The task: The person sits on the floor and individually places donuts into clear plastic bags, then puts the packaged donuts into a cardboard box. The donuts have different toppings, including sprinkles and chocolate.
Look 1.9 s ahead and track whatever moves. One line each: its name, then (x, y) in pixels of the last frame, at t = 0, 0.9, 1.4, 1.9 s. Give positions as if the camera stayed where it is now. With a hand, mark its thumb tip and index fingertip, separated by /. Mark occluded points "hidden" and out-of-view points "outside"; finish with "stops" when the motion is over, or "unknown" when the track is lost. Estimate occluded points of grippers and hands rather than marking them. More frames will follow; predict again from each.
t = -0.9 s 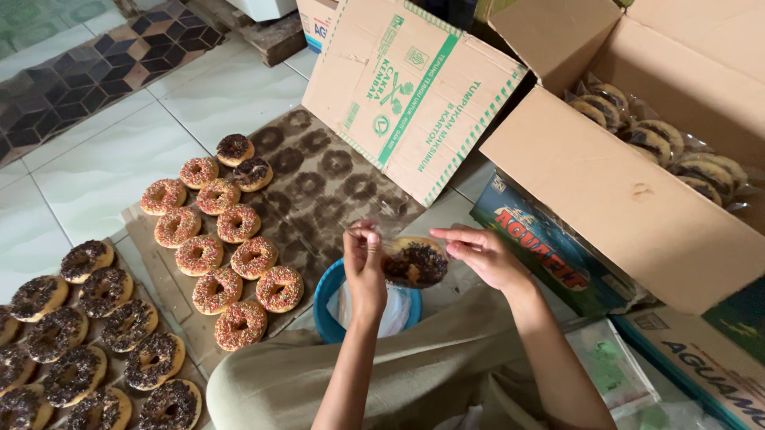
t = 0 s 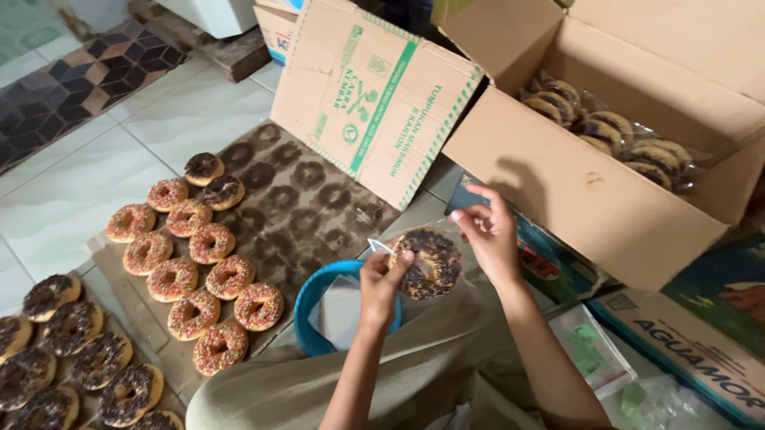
chocolate donut in clear plastic bag: (426, 263) (579, 77) (552, 104) hidden
left hand: (406, 256)/(405, 244) (382, 283)/(369, 281) (375, 293)/(370, 297) (379, 314)/(367, 292)
right hand: (461, 215)/(470, 193) (569, 78)/(572, 55) (533, 109)/(527, 103) (534, 105)/(527, 93)

